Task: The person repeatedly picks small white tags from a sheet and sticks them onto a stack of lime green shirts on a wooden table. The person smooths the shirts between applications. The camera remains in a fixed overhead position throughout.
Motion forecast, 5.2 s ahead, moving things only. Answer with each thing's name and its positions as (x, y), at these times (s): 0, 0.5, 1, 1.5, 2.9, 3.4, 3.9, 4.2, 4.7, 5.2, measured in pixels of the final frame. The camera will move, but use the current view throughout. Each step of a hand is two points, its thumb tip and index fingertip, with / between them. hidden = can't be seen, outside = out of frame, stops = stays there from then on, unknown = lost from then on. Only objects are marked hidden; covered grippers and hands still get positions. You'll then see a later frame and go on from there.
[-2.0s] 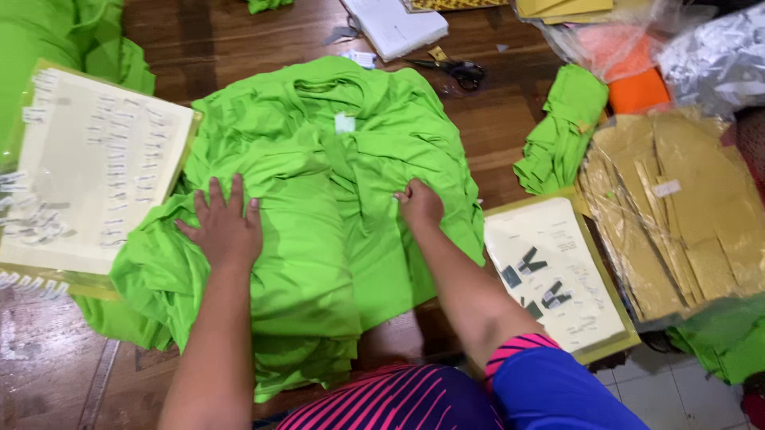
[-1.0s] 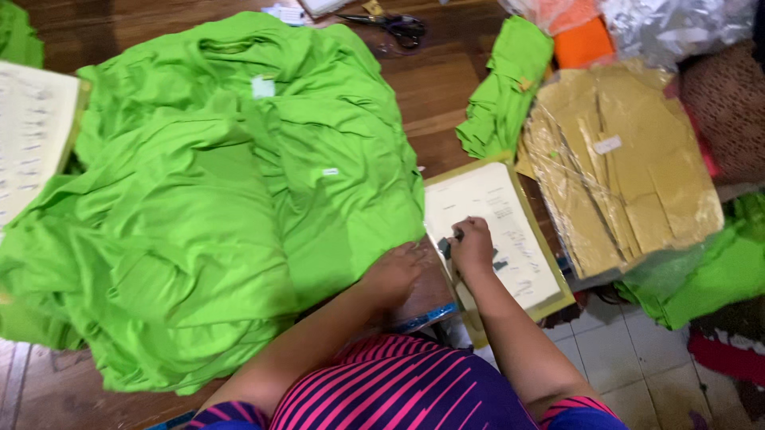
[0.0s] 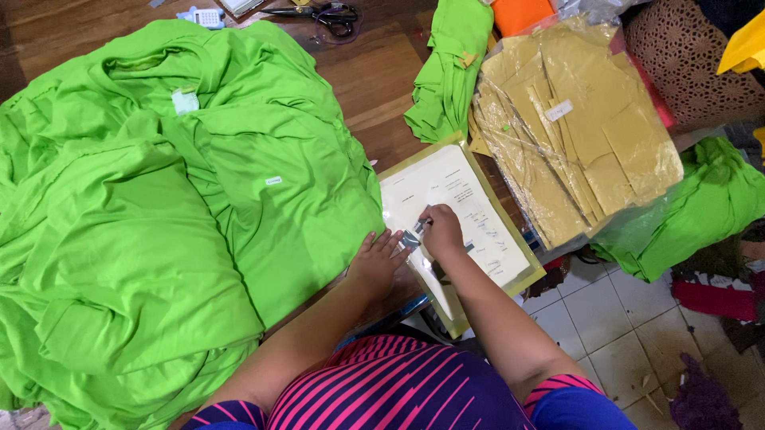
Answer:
folded bundle of lime green shirts: (114, 275) (114, 275) (114, 275) (114, 275) (114, 275) (118, 289) (92, 291) (79, 295) stops
small white tag: hidden hidden hidden (422, 226) (393, 208) (104, 217) (203, 172) (258, 176) (246, 168) (254, 174)
left hand: (398, 279)/(409, 249) (400, 278)/(409, 248) (398, 279)/(409, 250) (398, 277)/(409, 249) (324, 216)/(315, 204) (89, 384)/(59, 386) (194, 266)/(159, 228) (174, 269)/(125, 236) (179, 271)/(131, 237) (174, 265)/(130, 233)
right hand: (425, 227)/(421, 225) (429, 234)/(428, 229) (418, 230)/(422, 227) (419, 230)/(421, 224) (409, 200)/(409, 202) (147, 202)/(142, 200) (232, 168)/(234, 163) (276, 175)/(282, 175) (275, 172)/(286, 168) (367, 223)/(373, 218)

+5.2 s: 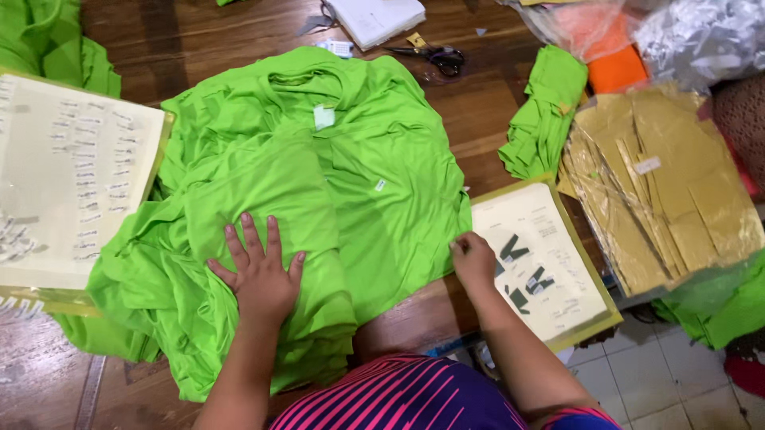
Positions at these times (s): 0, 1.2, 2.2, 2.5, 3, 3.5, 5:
left hand: (302, 253)/(273, 219) (186, 250)/(173, 240) (285, 239)/(255, 201) (284, 242)/(253, 206) (280, 247)/(243, 209) (283, 240)/(247, 201) (286, 242)/(248, 202)
right hand: (451, 243)/(456, 240) (230, 321)/(209, 281) (373, 198)/(370, 181) (389, 151)/(393, 153) (344, 155)/(347, 157) (385, 227)/(380, 208) (536, 264)/(524, 259)

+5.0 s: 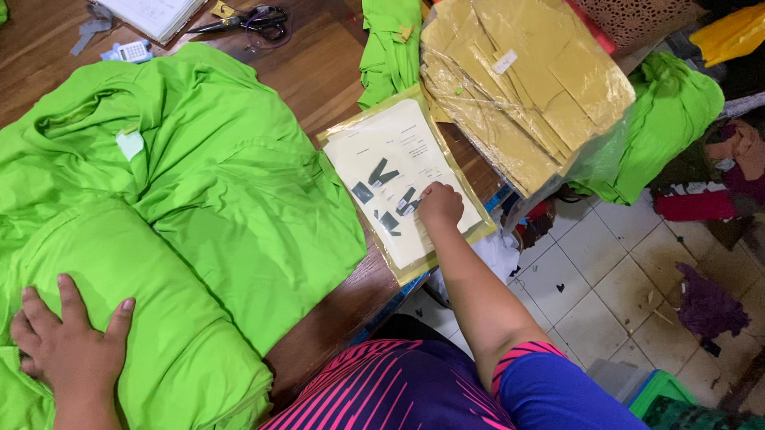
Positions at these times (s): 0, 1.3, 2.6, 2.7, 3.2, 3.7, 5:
lime green shirt stack with collar: (191, 185) (209, 173) (177, 159) stops
folded bundle of lime green shirts: (119, 328) (119, 328) (111, 376) (110, 380) (116, 376) (133, 377) outside
left hand: (128, 303)/(61, 280) (246, 276)/(236, 254) (63, 373)/(38, 369) (58, 384)/(7, 372) (89, 384)/(15, 366) (89, 419)/outside outside
right hand: (433, 201)/(422, 201) (245, 233)/(255, 229) (84, 423)/(49, 400) (122, 408)/(65, 395) outside (129, 290)/(153, 241) outside

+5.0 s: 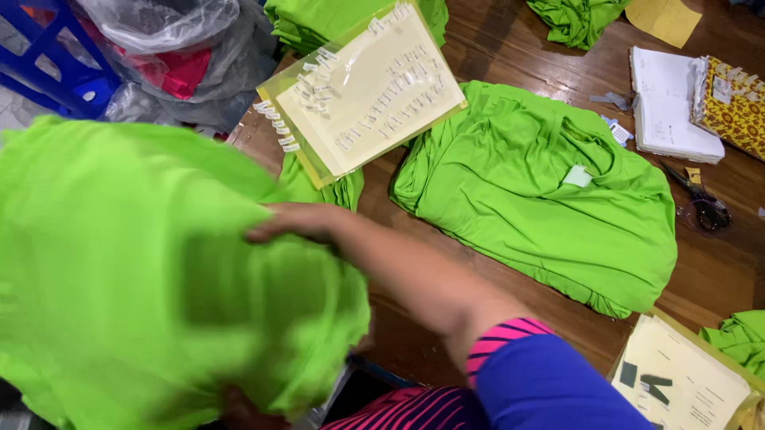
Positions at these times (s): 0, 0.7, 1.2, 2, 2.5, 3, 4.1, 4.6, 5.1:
lime green shirt stack with collar: (538, 193) (538, 193) (538, 193) (531, 193) (483, 242) (462, 263) (482, 262) stops
folded bundle of lime green shirts: (167, 275) (214, 247) (221, 226) (262, 219) stops
left hand: (233, 386)/(242, 386) (213, 286)/(225, 293) (194, 262)/(119, 280) (444, 211)/(475, 199) (388, 296)/(411, 275) (419, 227)/(414, 221) (513, 258)/(517, 219) (489, 347)/(518, 295) (479, 367)/(493, 315)
right hand: (254, 236)/(238, 225) (269, 289)/(237, 235) (379, 242)/(373, 218) (580, 270)/(571, 243) (558, 334)/(537, 305) (564, 255)/(569, 248) (537, 378)/(534, 361) outside outside

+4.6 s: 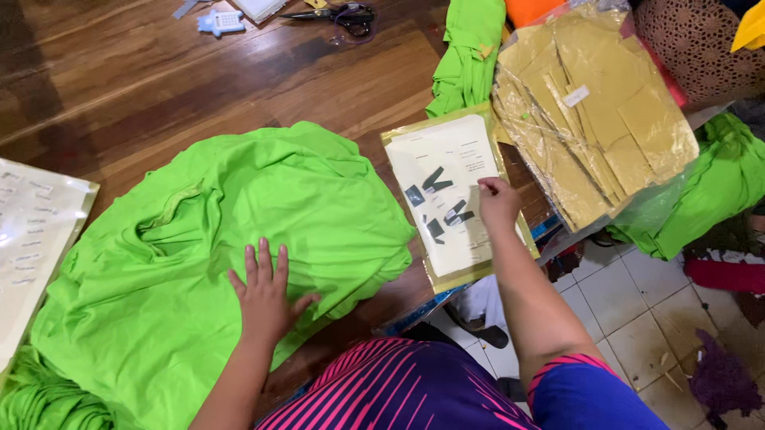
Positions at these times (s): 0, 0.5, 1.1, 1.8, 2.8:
small white tag: (452, 215) (453, 213) (352, 204) hidden (278, 223)
left hand: (315, 300)/(284, 247) (316, 327)/(281, 286) (300, 328)/(298, 327) (294, 262)/(287, 244) (371, 273)/(352, 231)
right hand: (479, 191)/(477, 184) (456, 215)/(452, 223) (358, 201)/(355, 195) (284, 221)/(283, 220) (480, 190)/(477, 191)

